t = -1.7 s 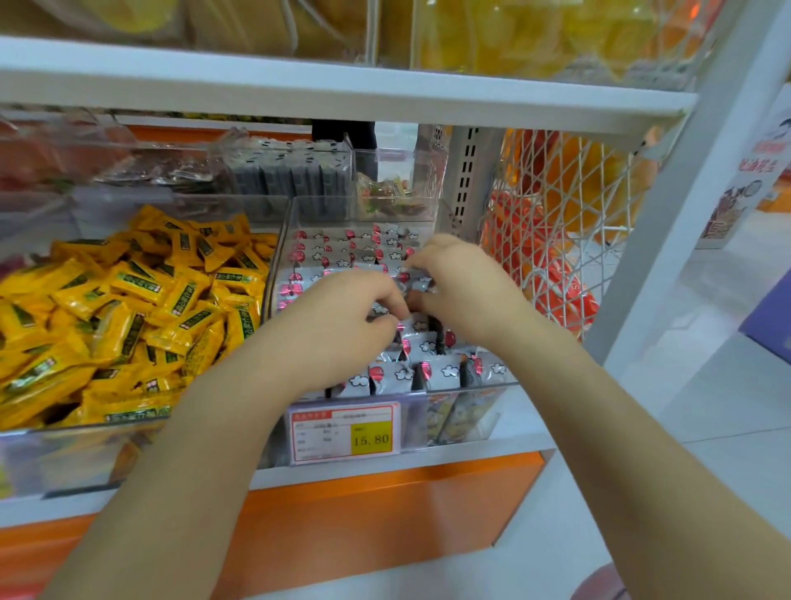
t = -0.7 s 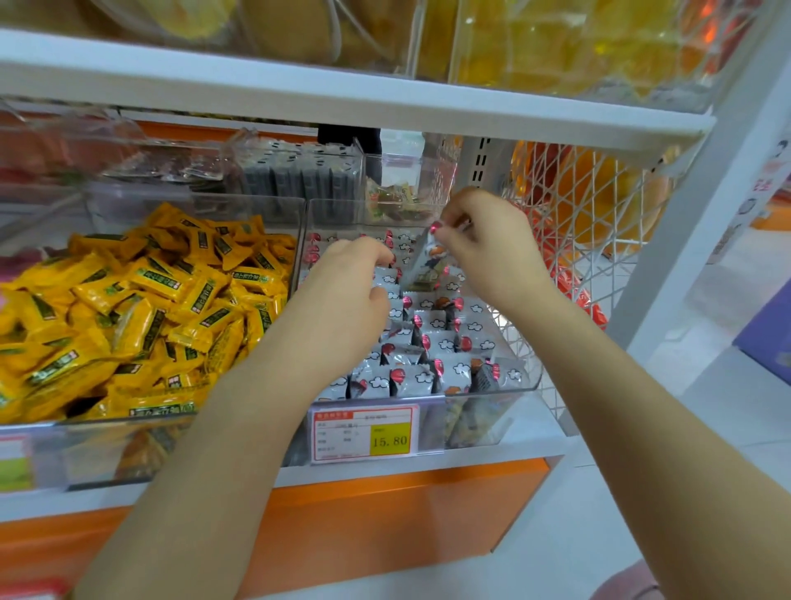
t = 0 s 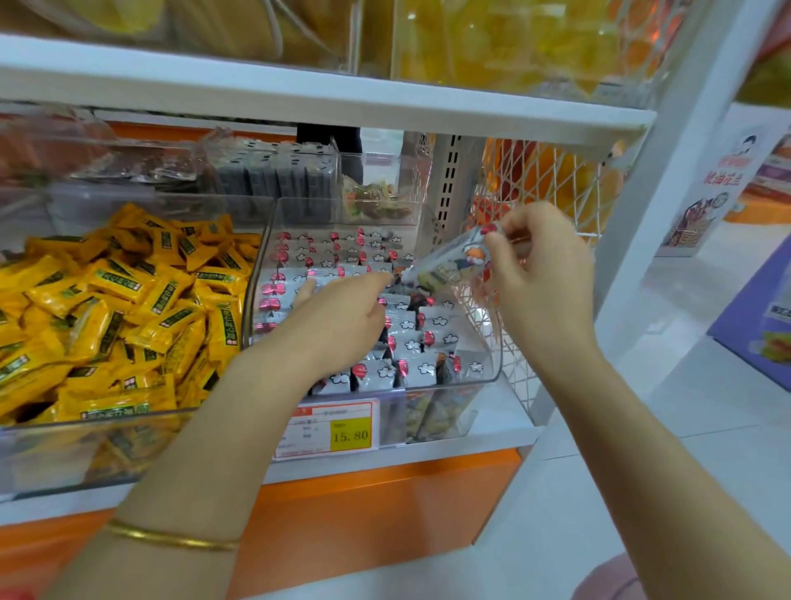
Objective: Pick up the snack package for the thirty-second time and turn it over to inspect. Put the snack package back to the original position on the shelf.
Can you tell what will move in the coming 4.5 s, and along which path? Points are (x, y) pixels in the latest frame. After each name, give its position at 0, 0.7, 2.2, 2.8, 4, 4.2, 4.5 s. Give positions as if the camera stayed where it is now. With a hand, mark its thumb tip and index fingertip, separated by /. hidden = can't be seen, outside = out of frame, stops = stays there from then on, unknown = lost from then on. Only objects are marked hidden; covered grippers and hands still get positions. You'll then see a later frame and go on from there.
silver cartoon snack package: (442, 261) (436, 265) (409, 259) (414, 276) (463, 241) (456, 243) (448, 241)
left hand: (373, 300)/(389, 279) (362, 285)/(384, 254) (354, 266)/(378, 254) (372, 257)/(381, 236) (366, 249)/(358, 219) (405, 282)/(387, 264) (417, 321)/(389, 284)
right hand: (493, 229)/(497, 239) (496, 227)/(501, 233) (476, 247)/(469, 234) (447, 257)/(442, 251) (469, 236)/(488, 222) (463, 234)/(482, 222) (456, 233)/(471, 219)

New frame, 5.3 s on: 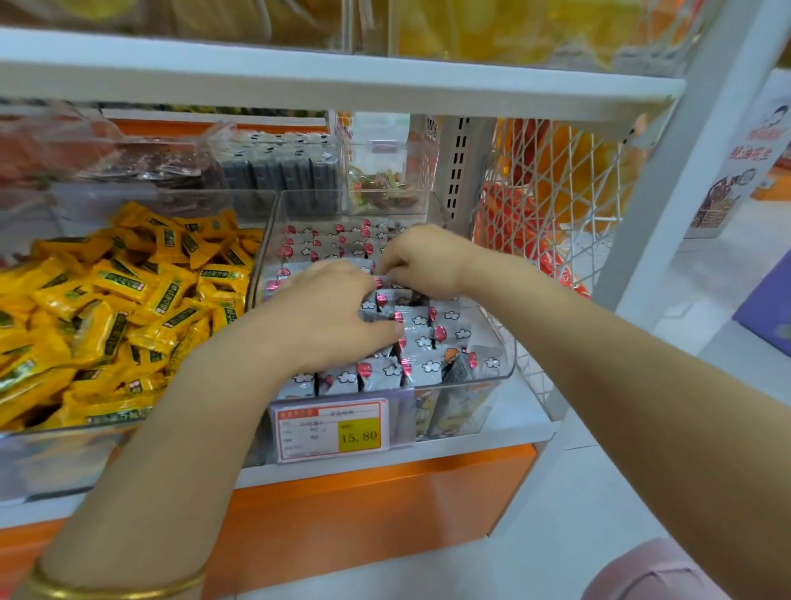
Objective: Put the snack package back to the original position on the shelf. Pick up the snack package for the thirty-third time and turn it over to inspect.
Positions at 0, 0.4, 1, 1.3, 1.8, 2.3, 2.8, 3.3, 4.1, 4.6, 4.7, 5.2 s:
silver cartoon snack package: hidden hidden (392, 261) (388, 252) (416, 234) (414, 243) (410, 247) (416, 262) (404, 258) (477, 218) (472, 219) (445, 220)
left hand: (407, 318)/(375, 300) (406, 315)/(366, 312) (399, 305)/(354, 315) (389, 295)/(366, 285) (358, 239)/(363, 225) (339, 208)/(365, 241) (330, 216)/(345, 256) (373, 243)/(384, 230) (357, 230)/(363, 248) (358, 230)/(357, 203) (378, 244)/(373, 235) (401, 281)/(386, 287)
right hand: (386, 270)/(375, 275) (397, 236)/(379, 238) (385, 249)/(388, 247) (392, 226)/(397, 227) (467, 195)/(473, 199) (468, 244)/(470, 248) (467, 258)/(475, 253) (460, 256)/(462, 237) (432, 253)/(429, 213) (481, 210)/(496, 197) (476, 210)/(492, 199) (445, 209)/(458, 199)

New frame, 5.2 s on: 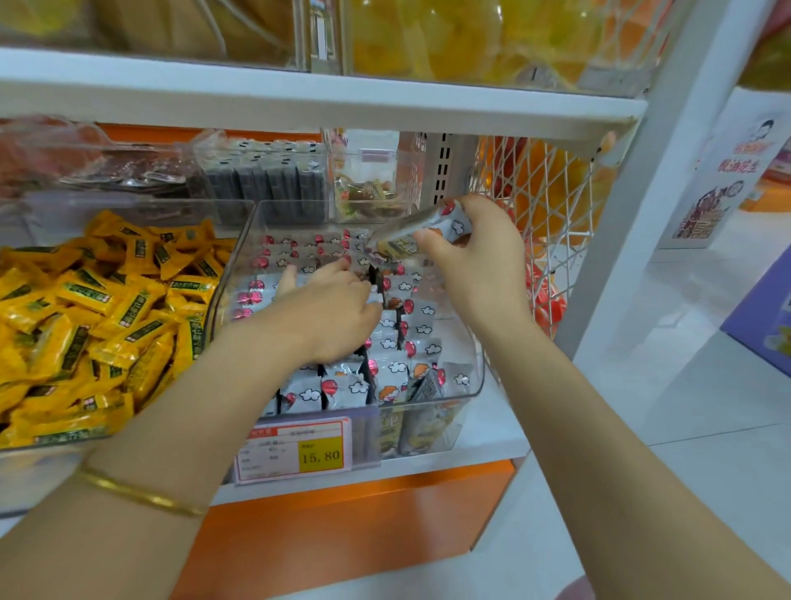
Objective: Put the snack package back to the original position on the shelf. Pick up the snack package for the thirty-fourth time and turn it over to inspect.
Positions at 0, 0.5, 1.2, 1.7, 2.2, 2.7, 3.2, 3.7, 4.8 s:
silver cartoon snack package: (418, 234) (369, 263) hidden hidden hidden hidden hidden hidden hidden
silver cartoon snack package: hidden hidden (359, 261) (385, 220) (375, 266) (376, 267) (382, 274) (388, 289) (419, 229)
left hand: (375, 294)/(363, 299) (372, 303)/(353, 282) (370, 314)/(340, 297) (327, 257)/(327, 257) (305, 242)/(329, 269) (306, 245)/(302, 276) (340, 276)/(353, 253) (359, 271)/(361, 258) (348, 269)/(330, 235)
right hand: (417, 223)/(431, 213) (352, 270)/(363, 247) (351, 249)/(356, 257) (424, 184)/(422, 186) (423, 271)/(428, 272) (430, 286)/(436, 273) (437, 268)/(443, 261) (417, 265)/(414, 265) (418, 224)/(435, 206)

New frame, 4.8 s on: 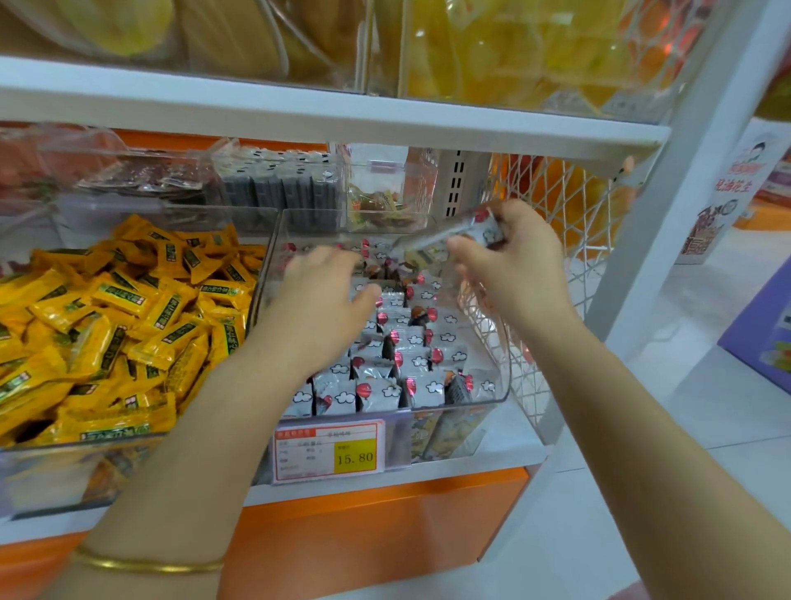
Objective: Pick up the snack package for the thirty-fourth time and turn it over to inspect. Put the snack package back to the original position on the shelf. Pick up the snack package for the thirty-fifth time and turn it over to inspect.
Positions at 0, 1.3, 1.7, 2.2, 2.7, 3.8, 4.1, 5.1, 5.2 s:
silver cartoon snack package: hidden (380, 247) (407, 241) (414, 266) (413, 266) (422, 301) (415, 276) (402, 230) (397, 232)
left hand: (377, 277)/(357, 243) (385, 301)/(358, 307) (359, 254)/(349, 224) (343, 243)/(356, 262) (340, 277)/(350, 252) (407, 289)/(405, 277) (367, 262)/(380, 279) (343, 266)/(384, 267) (344, 268)/(387, 262)
right hand: (446, 235)/(463, 219) (383, 222)/(385, 231) (455, 207)/(458, 208) (479, 258)/(479, 274) (469, 285)/(468, 240) (459, 263)/(453, 271) (438, 295)/(431, 239) (399, 223)/(407, 220) (383, 230)/(387, 209)

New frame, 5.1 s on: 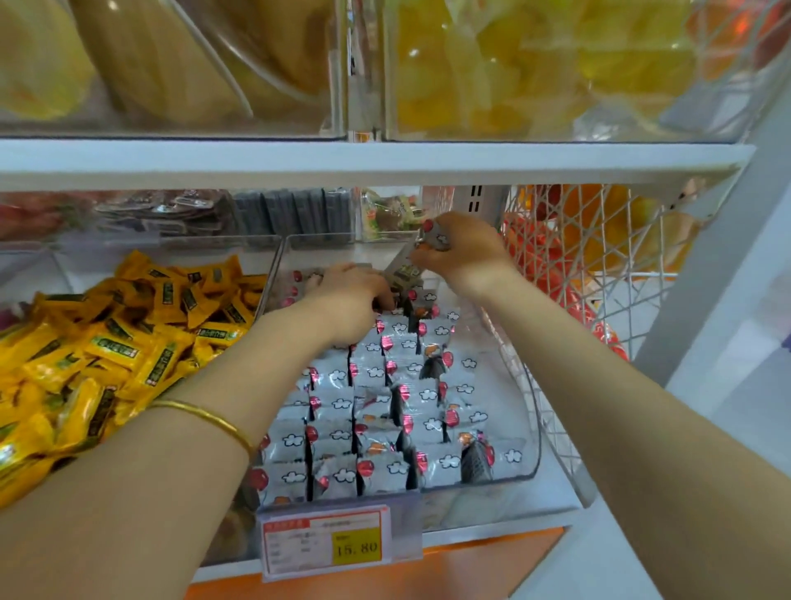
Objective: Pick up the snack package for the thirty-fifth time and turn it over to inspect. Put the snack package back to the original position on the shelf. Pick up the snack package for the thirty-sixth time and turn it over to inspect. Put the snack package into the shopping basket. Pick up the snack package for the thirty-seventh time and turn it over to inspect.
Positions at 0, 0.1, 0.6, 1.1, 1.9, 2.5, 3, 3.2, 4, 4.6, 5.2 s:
silver cartoon snack package: hidden hidden (387, 270) (380, 254) (345, 547) (335, 563) hidden hidden outside outside hidden
left hand: (350, 298)/(395, 294) (350, 301)/(399, 290) (318, 329)/(373, 293) (347, 302)/(346, 247) (370, 357)/(386, 348) (386, 399)/(396, 351) outside outside outside outside (440, 392)/(433, 373)
right hand: (410, 249)/(418, 246) (392, 257)/(396, 233) (387, 249)/(388, 248) (415, 205)/(419, 223) (397, 360)/(396, 374) (409, 370)/(406, 377) (148, 439)/(100, 448) outside outside outside (498, 412)/(485, 394)

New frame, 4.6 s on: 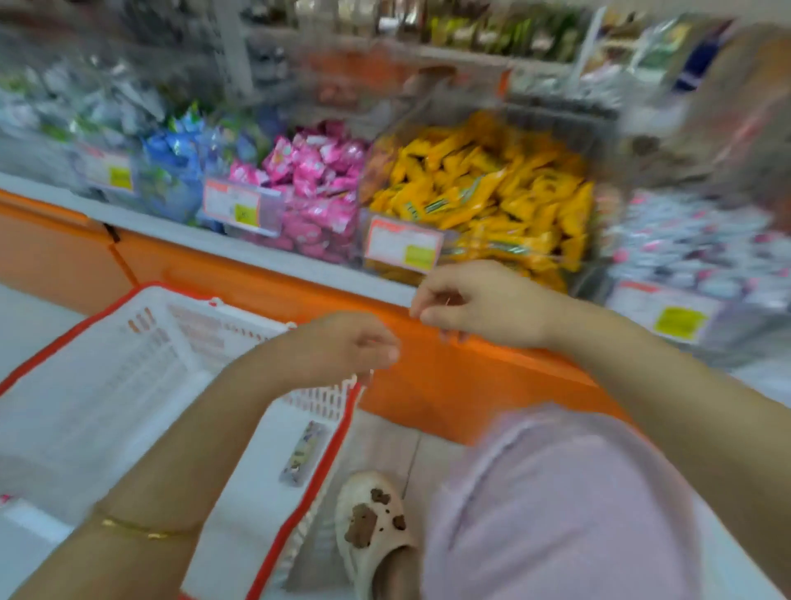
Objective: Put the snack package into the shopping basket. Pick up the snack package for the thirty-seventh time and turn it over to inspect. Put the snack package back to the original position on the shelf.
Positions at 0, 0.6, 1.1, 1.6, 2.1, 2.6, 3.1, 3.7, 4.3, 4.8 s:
silver cartoon snack package: (776, 330) (776, 330) outside outside outside outside outside outside outside outside
left hand: (398, 349)/(401, 348) (772, 247)/(752, 241) outside (706, 150)/(709, 177) (708, 153)/(732, 180) (759, 184)/(768, 162) (754, 188)/(767, 200) outside (769, 241)/(782, 252) (765, 237)/outside
right hand: (419, 313)/(414, 314) outside outside outside outside outside outside outside (768, 284)/(759, 285) (770, 260)/(760, 244)

